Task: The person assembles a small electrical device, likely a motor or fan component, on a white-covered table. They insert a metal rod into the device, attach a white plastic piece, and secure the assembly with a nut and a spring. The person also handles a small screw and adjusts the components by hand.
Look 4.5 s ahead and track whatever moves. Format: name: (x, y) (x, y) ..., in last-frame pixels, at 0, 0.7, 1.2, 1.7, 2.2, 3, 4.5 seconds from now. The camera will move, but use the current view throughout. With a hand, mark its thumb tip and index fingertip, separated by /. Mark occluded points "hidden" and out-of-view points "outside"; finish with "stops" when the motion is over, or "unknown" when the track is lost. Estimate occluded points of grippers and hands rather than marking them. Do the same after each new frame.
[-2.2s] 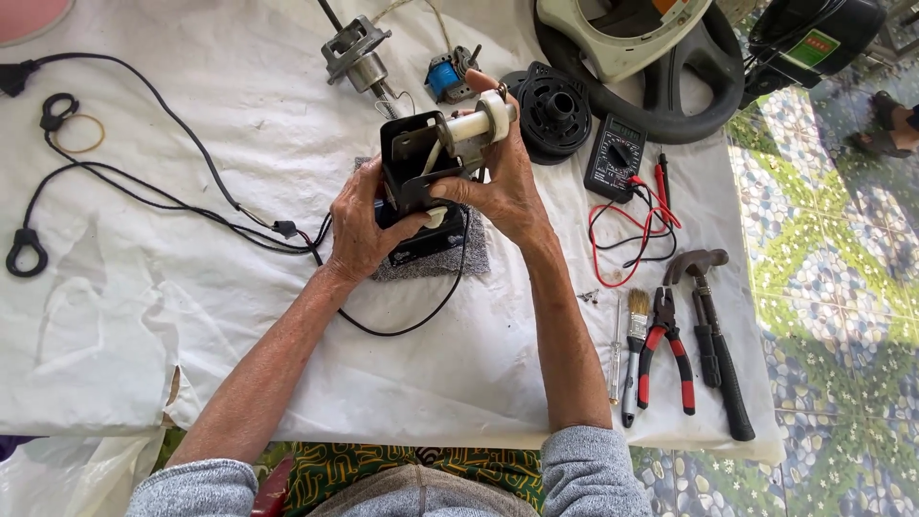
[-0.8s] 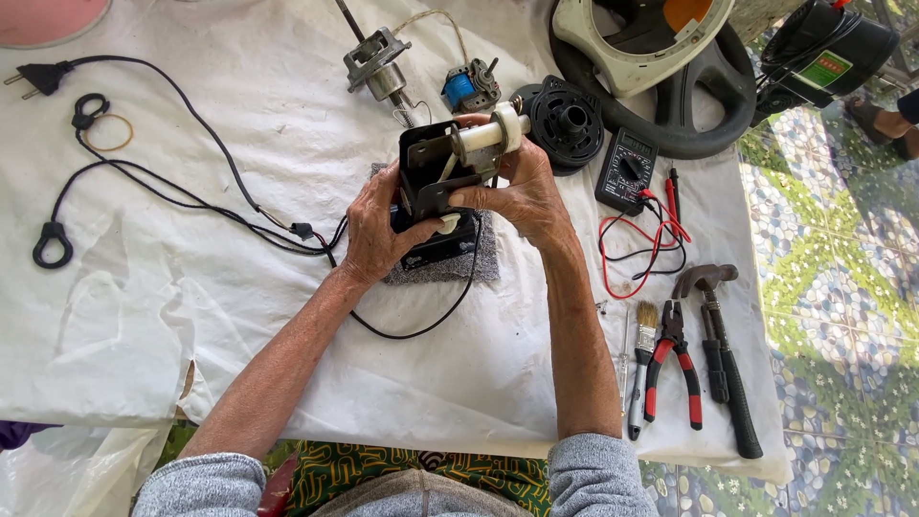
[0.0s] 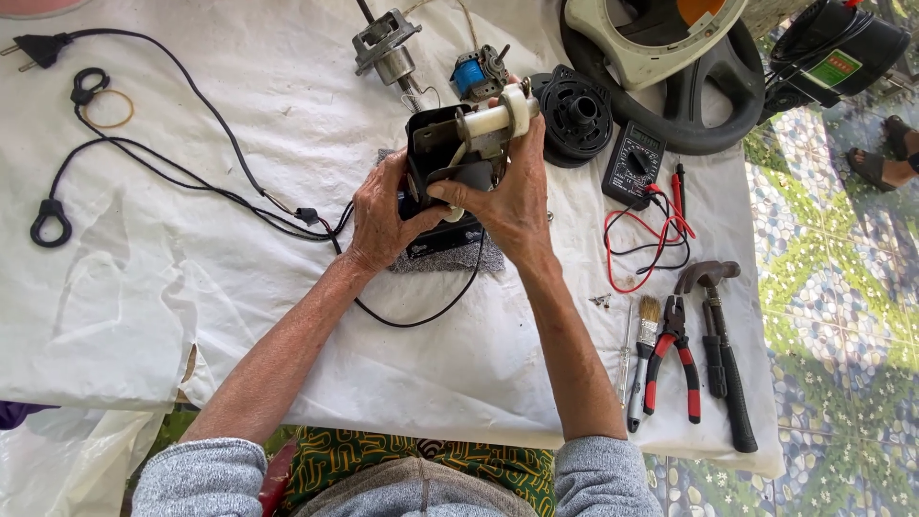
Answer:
black fan base with metal bracket and white neck: (451, 169) (443, 173) (444, 177) (445, 192) (444, 191) (446, 190) (429, 188)
long metal bolt: hidden hidden hidden hidden hidden (511, 216) (400, 149)
left hand: (450, 206)/(416, 156) (444, 216)/(412, 151) (436, 210)/(415, 162) (437, 212)/(403, 196) (414, 209)/(404, 161) (441, 194)/(424, 175) (371, 140)/(371, 131)
right hand: (426, 185)/(515, 91) (398, 190)/(524, 119) (432, 194)/(503, 99) (445, 221)/(483, 111) (452, 214)/(469, 101) (524, 153)/(514, 114) (484, 133)/(471, 90)

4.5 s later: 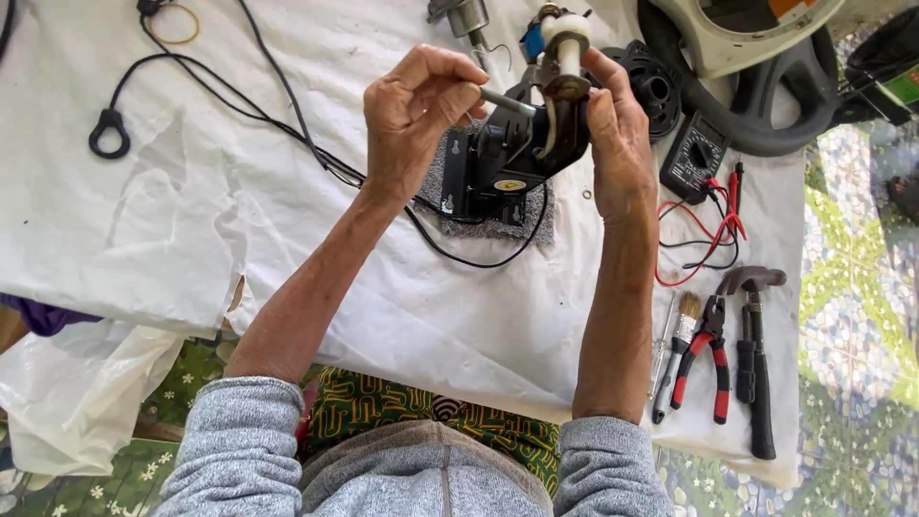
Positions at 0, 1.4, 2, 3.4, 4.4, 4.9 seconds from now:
long metal bolt: (504, 101) (500, 125) (509, 126) (540, 142) stops
left hand: (475, 87)/(476, 78) (483, 106)/(478, 114) (495, 126)/(507, 89) (507, 136)/(499, 134) (514, 134)/(514, 115) (514, 132)/(516, 114)
right hand: (599, 93)/(575, 50) (584, 101)/(575, 47) (606, 82)/(571, 40) (578, 171)/(584, 75) (562, 176)/(577, 151) (561, 177)/(580, 147)

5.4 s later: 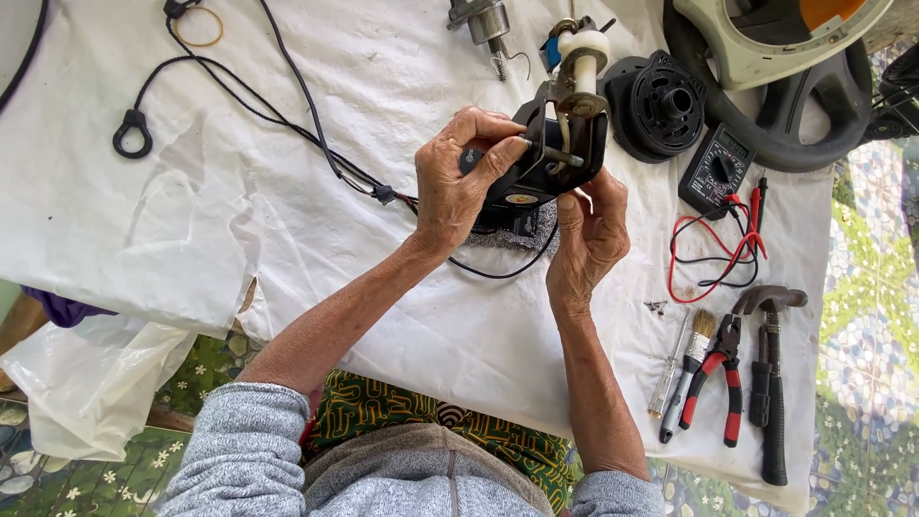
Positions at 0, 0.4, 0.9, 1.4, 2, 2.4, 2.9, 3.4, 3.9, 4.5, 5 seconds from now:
left hand: (520, 135)/(521, 129) (524, 144)/(525, 131) (525, 142)/(529, 132) (525, 143)/(533, 128) (527, 144)/(521, 129) (521, 144)/(525, 125) (504, 156)/(504, 123) (519, 149)/(519, 128) (524, 144)/(521, 133) (520, 149)/(526, 132) (540, 171)/(525, 126)

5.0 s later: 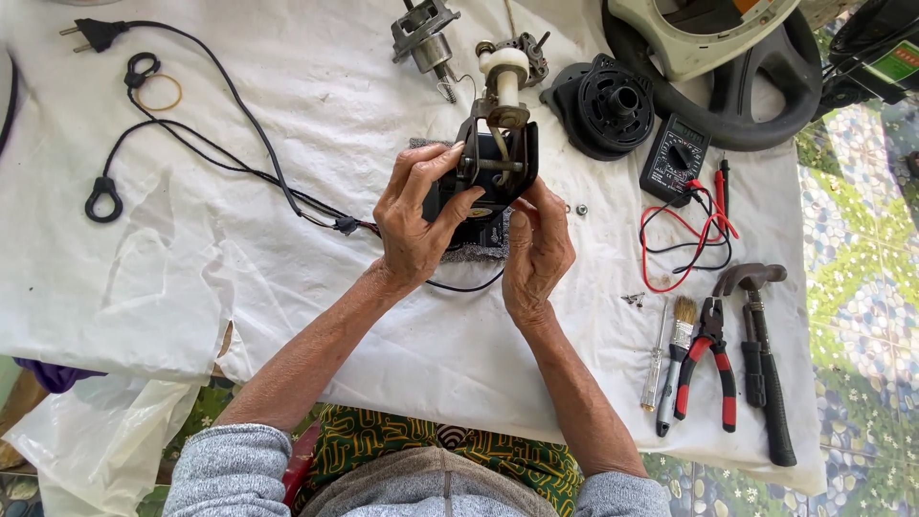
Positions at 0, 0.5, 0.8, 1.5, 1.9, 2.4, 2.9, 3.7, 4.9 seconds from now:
small metal spring washer: (567, 208) (567, 208) (567, 208) (567, 208) (567, 208) (567, 208) (566, 209) (564, 211) (539, 169)
right hand: (521, 212)/(531, 174) (512, 218)/(530, 184) (512, 216)/(527, 183) (540, 199)/(536, 169) (528, 170)/(535, 162) (534, 168)/(540, 158) (556, 203)/(562, 186) (567, 212)/(571, 203) (540, 171)/(550, 165)

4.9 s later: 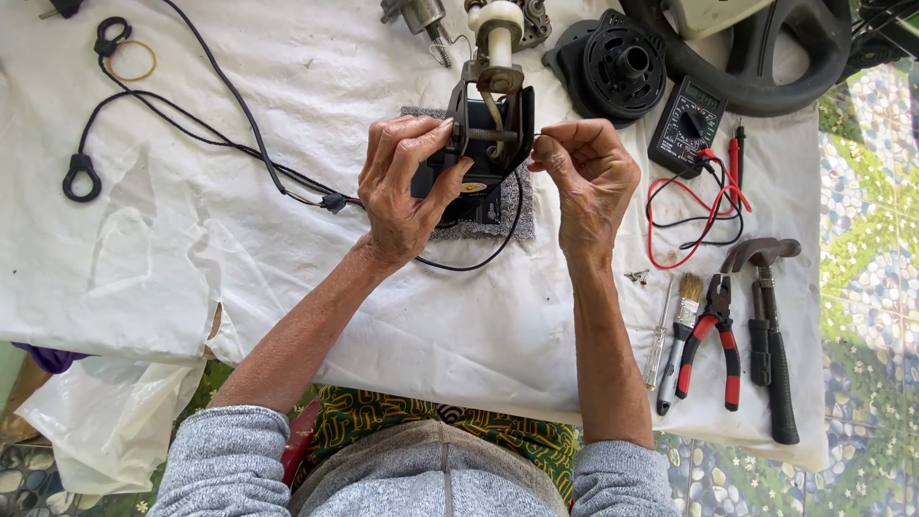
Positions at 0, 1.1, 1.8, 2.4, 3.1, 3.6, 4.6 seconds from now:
metal hex nut: hidden hidden hidden (586, 181) (539, 139) stops
right hand: (539, 137)/(550, 131) (525, 143)/(536, 132) (574, 122)/(559, 122) (584, 191)/(587, 182) (529, 150)/(539, 131) (530, 142)/(533, 137) (550, 133)/(523, 152)

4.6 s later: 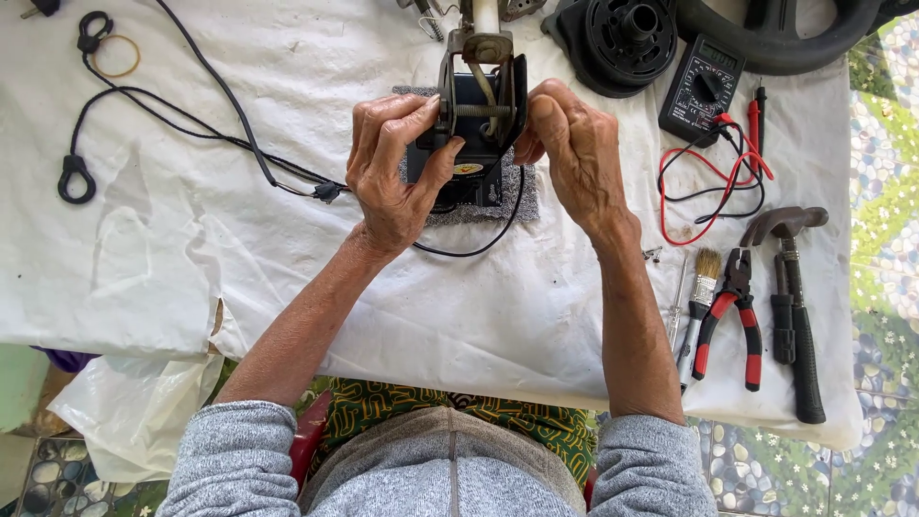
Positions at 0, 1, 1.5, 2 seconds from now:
metal hex nut: (528, 111) (530, 327) hidden hidden
right hand: (542, 103)/(517, 126) (526, 197)/(528, 178) (509, 290)/(532, 240) (802, 509)/(781, 494)

